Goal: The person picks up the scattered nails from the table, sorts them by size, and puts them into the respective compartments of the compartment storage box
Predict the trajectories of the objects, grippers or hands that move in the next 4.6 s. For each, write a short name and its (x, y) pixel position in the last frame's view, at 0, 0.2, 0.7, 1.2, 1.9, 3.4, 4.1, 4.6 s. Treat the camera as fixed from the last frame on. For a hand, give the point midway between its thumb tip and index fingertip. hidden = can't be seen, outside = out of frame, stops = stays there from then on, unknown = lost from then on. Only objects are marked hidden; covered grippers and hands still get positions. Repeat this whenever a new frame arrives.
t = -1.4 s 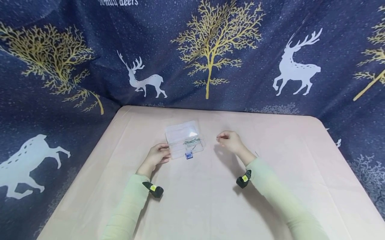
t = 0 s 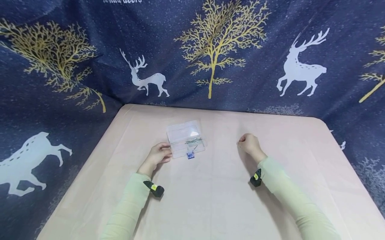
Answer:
small metal nail: (238, 143) (237, 143) (237, 142) (238, 141) (227, 138) (197, 140) hidden hidden
right hand: (240, 143) (240, 143) (239, 142) (239, 143) (228, 140) (199, 142) (214, 142) (232, 145)

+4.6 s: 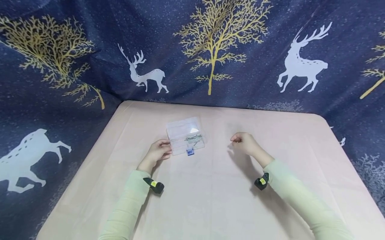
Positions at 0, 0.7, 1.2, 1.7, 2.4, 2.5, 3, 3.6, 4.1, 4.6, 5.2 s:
small metal nail: (258, 151) (258, 151) (258, 151) (258, 149) (259, 145) (258, 145) (249, 143) (236, 139) (218, 137) (203, 138) (200, 137)
right hand: (232, 142) (252, 144) (258, 150) (259, 150) (261, 145) (260, 145) (252, 144) (238, 140) (220, 139) (206, 140) (202, 140)

